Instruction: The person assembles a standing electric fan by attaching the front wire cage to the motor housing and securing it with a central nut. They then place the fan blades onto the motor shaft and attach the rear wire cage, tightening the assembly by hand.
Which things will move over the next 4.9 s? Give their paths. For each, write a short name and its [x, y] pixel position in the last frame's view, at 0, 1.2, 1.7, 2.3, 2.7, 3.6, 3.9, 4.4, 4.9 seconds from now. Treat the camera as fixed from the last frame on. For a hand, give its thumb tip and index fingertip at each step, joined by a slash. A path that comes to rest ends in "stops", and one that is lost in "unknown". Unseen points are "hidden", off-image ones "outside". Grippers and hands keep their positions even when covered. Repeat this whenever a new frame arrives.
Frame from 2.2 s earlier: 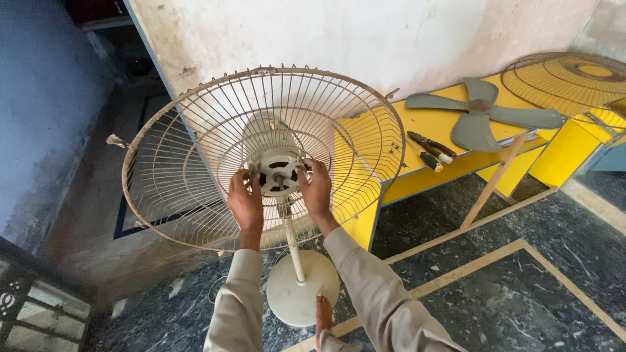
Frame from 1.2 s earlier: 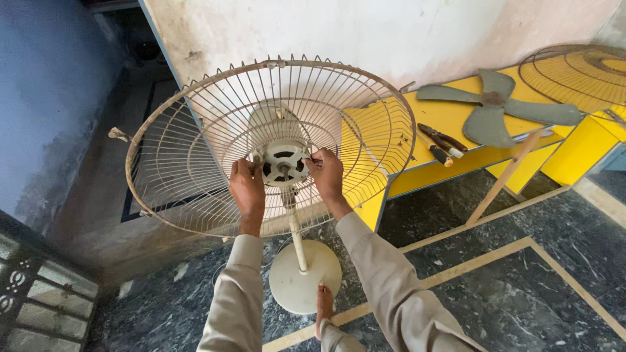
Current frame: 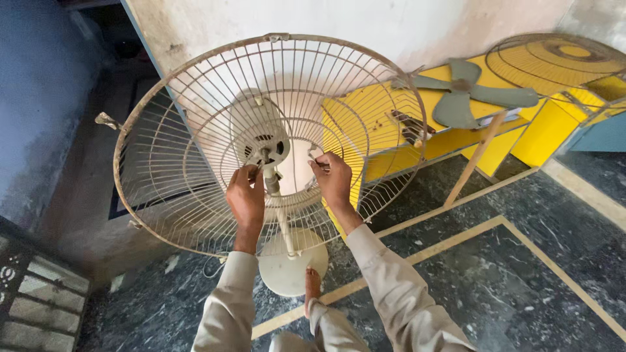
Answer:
rear wire fan cage with clips: [276, 153] [299, 151] [335, 100] [426, 5] [513, 7] [602, 13] outside outside outside
left hand: [259, 173]/[255, 169] [278, 172]/[273, 166] [317, 118]/[311, 111] [403, 20]/[395, 14] [479, 23]/[470, 21] [573, 20]/[567, 21] [613, 14]/[606, 18] outside outside
right hand: [311, 162]/[318, 163] [334, 165]/[343, 166] [370, 111]/[379, 114] [463, 23]/[471, 34] [550, 15]/[563, 27] outside outside outside outside

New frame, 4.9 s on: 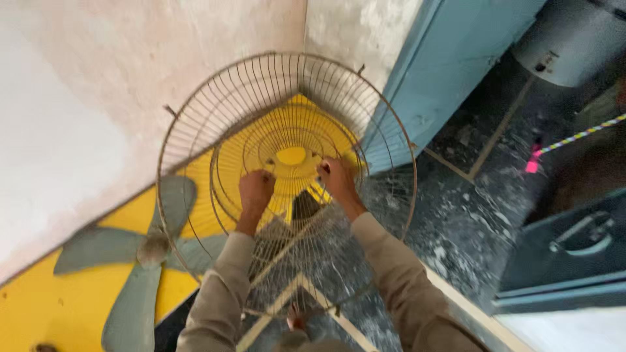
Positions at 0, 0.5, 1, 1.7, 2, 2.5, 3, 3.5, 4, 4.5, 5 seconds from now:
rear wire fan cage with clips: [290, 178] [289, 163] [286, 166] [287, 174] [289, 177] [291, 176] [219, 214] stops
left hand: [275, 174]/[270, 178] [273, 155]/[268, 162] [276, 152]/[270, 154] [275, 158]/[271, 162] [276, 163]/[272, 172] [279, 159]/[274, 165] [283, 162]/[268, 151] [278, 164]/[262, 147] [231, 212]/[204, 197] [137, 330]/[87, 328] outside
right hand: [316, 166]/[327, 176] [309, 144]/[317, 150] [301, 141]/[306, 144] [297, 149]/[305, 151] [298, 151]/[305, 153] [300, 151]/[309, 153] [301, 151]/[301, 134] [294, 151]/[294, 128] [248, 191]/[241, 162] [155, 295]/[137, 264] outside

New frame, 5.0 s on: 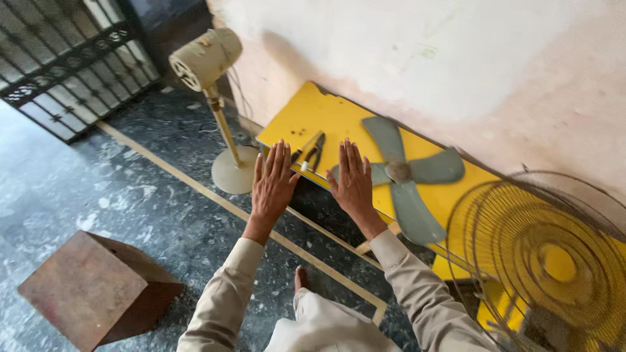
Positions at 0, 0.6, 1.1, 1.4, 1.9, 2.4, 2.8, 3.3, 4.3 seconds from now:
left hand: [299, 174]/[286, 144] [213, 127]/[193, 98] [173, 97]/[157, 71] [160, 80]/[147, 53] [162, 64]/[156, 40] [169, 50]/[177, 34] [170, 56]/[178, 42] [177, 66]/[182, 51] [174, 68]/[175, 53]
right hand: [326, 171]/[341, 144] [237, 120]/[246, 91] [193, 96]/[202, 71] [180, 84]/[190, 62] [173, 68]/[185, 53] [170, 68]/[184, 58] [171, 71]/[185, 60] [176, 71]/[187, 57] [182, 78]/[187, 64]

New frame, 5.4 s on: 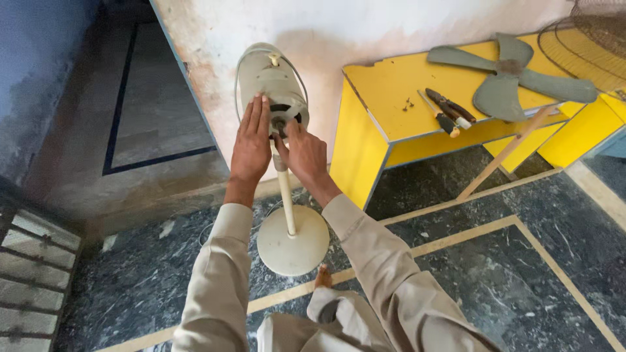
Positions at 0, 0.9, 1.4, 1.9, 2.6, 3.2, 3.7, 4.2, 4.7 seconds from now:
left hand: [264, 131]/[263, 98] [250, 139]/[263, 98] [249, 138]/[260, 98] [248, 133]/[257, 95] [251, 156]/[243, 128] [253, 131]/[252, 101] stops
right hand: [276, 136]/[290, 133] [278, 131]/[290, 147] [281, 147]/[287, 120] [284, 131]/[273, 93] [303, 137]/[309, 118] [273, 120]/[275, 133] [272, 124]/[281, 134] [274, 135]/[282, 143] [279, 121]/[281, 129]

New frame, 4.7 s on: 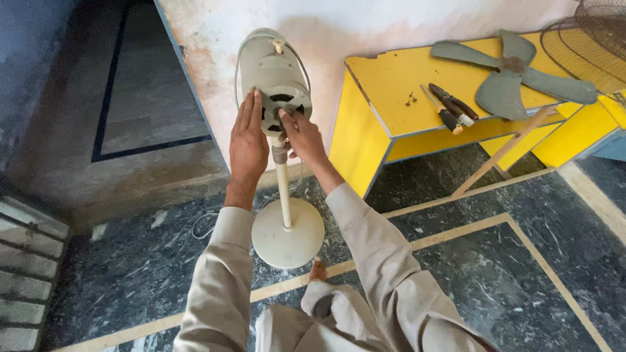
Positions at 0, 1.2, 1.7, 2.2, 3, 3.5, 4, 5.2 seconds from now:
left hand: [255, 124]/[255, 91] [257, 122]/[253, 84] [260, 174]/[253, 143] [283, 261]/[275, 232] [297, 264]/[283, 234] [311, 207]/[302, 176] [348, 144]/[342, 104] [467, 82]/[459, 49]
right hand: [284, 114]/[285, 122] [285, 108]/[294, 72] [310, 161]/[316, 127] [339, 238]/[348, 204] [337, 244]/[348, 206] [352, 189]/[363, 153] [397, 130]/[404, 93] [514, 72]/[522, 45]

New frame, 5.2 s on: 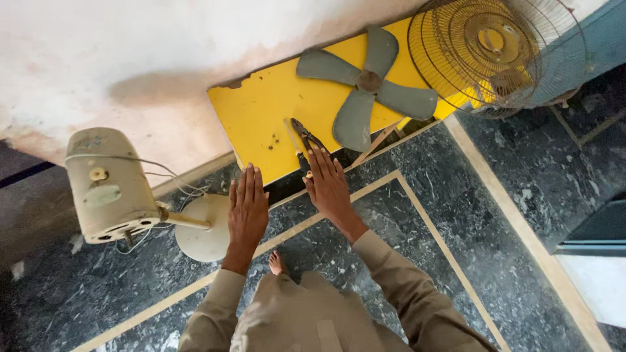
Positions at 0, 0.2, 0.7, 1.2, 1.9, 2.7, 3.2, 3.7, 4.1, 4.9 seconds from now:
black-handled screwdriver: [299, 154] [299, 154] [299, 154] [299, 154] [300, 150] [266, 149] [251, 160] [252, 159] stops
dark pliers: [305, 135] [305, 135] [305, 135] [305, 135] [302, 136] [270, 138] [257, 150] [257, 151] [266, 154] [266, 154]
left hand: [268, 193]/[256, 169] [276, 179]/[266, 154] [295, 156]/[283, 136] [307, 160]/[290, 146] [310, 161]/[296, 152] [278, 165]/[265, 153] [264, 174]/[251, 163] [265, 171]/[250, 158] [264, 159]/[251, 152] [257, 156]/[247, 154]
right hand: [304, 177]/[311, 152] [309, 163]/[314, 139] [314, 142]/[315, 119] [312, 148]/[314, 126] [306, 150]/[311, 129] [274, 153]/[279, 131] [260, 164]/[265, 147] [262, 160]/[267, 143] [275, 140]/[277, 135] [277, 132]/[278, 130]

